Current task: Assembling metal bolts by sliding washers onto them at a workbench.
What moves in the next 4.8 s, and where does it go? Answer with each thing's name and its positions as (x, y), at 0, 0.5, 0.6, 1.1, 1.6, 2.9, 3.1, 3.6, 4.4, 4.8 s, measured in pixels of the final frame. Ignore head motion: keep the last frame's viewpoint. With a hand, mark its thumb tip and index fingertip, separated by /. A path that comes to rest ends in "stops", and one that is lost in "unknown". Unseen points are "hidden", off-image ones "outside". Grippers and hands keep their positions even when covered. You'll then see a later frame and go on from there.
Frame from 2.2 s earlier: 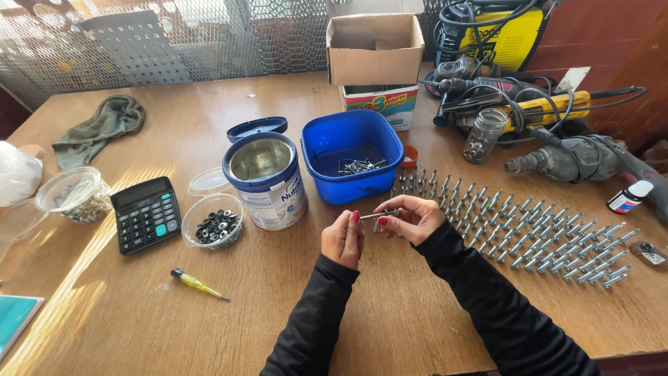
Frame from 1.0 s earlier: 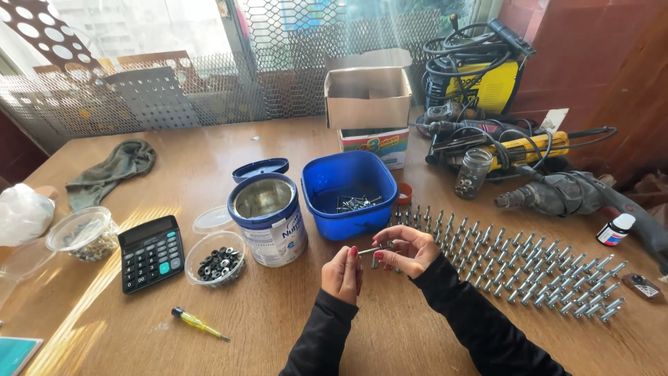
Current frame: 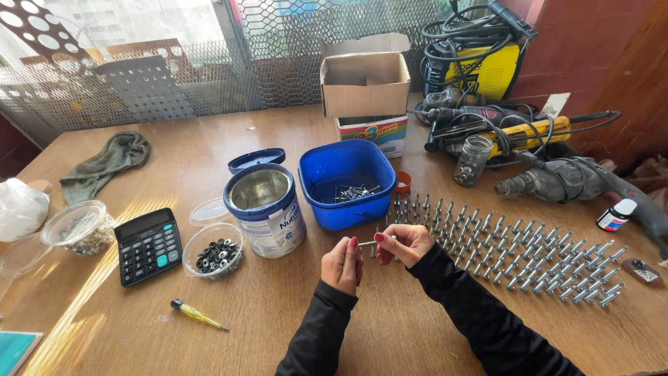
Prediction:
right hand: (375, 233)/(376, 248) (374, 237)/(375, 241) (373, 240)/(374, 243) (374, 236)/(374, 242) (371, 241)/(371, 239) (369, 247)/(371, 227) (371, 244)/(372, 237) (372, 246)/(373, 235) (373, 240)/(375, 243) (387, 223)/(389, 251)

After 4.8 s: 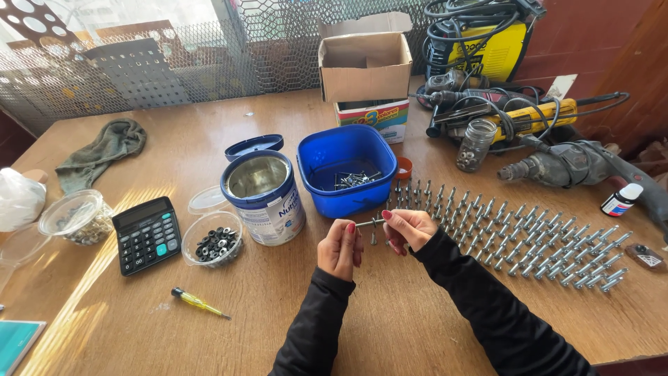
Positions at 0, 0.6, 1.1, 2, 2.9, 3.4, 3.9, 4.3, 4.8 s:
long silver bolt: (371, 222) (360, 236) stops
small dark washer: (374, 221) (366, 234) stops
left hand: (349, 223)/(360, 241) (369, 238)/(364, 222) (370, 241)/(364, 227) stops
right hand: (387, 210)/(388, 238) (375, 229)/(373, 240) (375, 236)/(376, 234) (377, 226)/(377, 239) (375, 222)/(376, 240) (375, 220)/(373, 237) (375, 225)/(375, 235) (374, 231)/(374, 229) (375, 227)/(377, 236)

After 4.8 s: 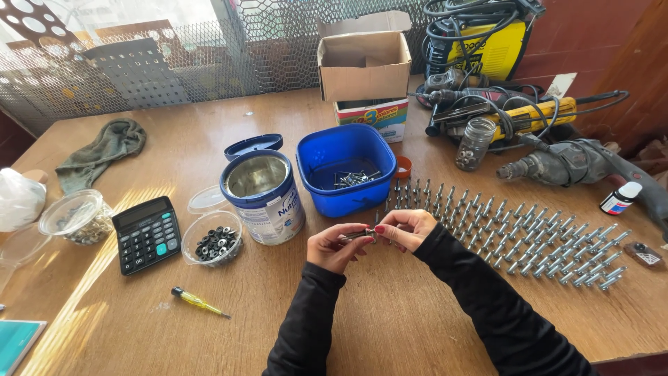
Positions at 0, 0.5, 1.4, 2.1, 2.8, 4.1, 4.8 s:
right hand: (375, 226)/(377, 235) (378, 225)/(379, 241) (378, 235)/(377, 227) (379, 220)/(376, 236) (379, 224)/(380, 246) (382, 218)/(389, 251) (379, 216)/(390, 246)

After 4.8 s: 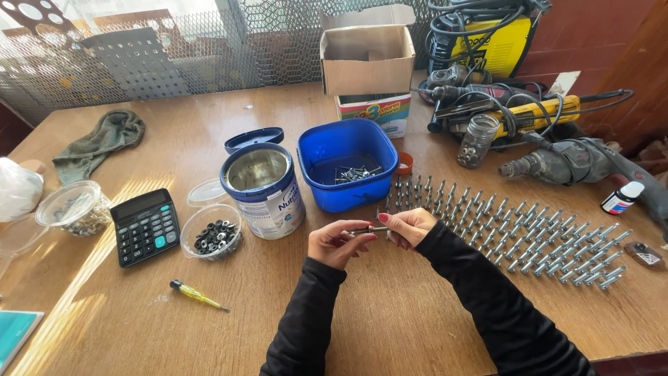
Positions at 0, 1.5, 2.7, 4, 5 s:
right hand: (380, 212)/(390, 242) (380, 223)/(380, 226) (383, 212)/(389, 236) (387, 209)/(392, 237) (386, 220)/(386, 222)

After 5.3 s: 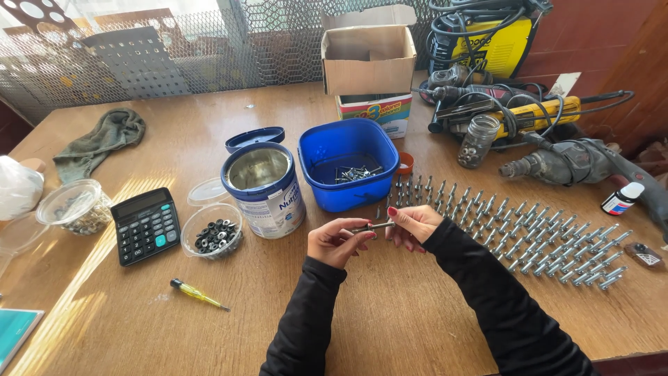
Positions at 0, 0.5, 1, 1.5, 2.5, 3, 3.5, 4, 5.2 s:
right hand: (390, 207)/(389, 235) (387, 222)/(386, 220) (385, 223)/(384, 225) (386, 216)/(388, 241) (379, 224)/(380, 230) (379, 219)/(382, 230) (379, 215)/(383, 237) (380, 214)/(387, 243) (380, 217)/(384, 237)

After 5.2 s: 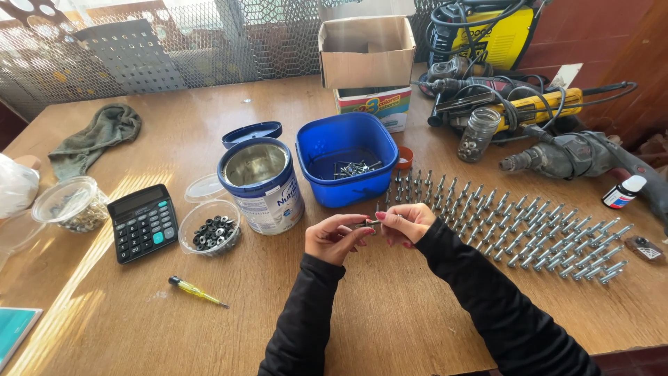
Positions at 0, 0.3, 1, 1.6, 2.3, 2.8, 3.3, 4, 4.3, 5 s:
long silver bolt: (379, 220) (378, 220) (378, 220) (379, 221) (380, 221) (381, 222) (380, 219) (384, 212) (396, 201) (386, 153)
small dark washer: (367, 222) (369, 222) (368, 222) (369, 222) (368, 221) (367, 222) (365, 220) (351, 213) (316, 208) (249, 158)
left hand: (372, 229)/(364, 217) (373, 229)/(365, 215) (372, 228)/(364, 215) (373, 228)/(365, 215) (372, 228)/(364, 214) (371, 227)/(364, 215) (370, 226)/(363, 213) (353, 220)/(346, 209) (323, 213)/(312, 202) (254, 163)/(249, 153)
right hand: (378, 212)/(383, 233) (378, 211)/(381, 230) (378, 211)/(382, 230) (379, 208)/(384, 232) (379, 209)/(384, 231) (382, 207)/(388, 236) (377, 218)/(378, 219) (385, 216)/(389, 209) (395, 204)/(398, 200) (387, 154)/(390, 148)

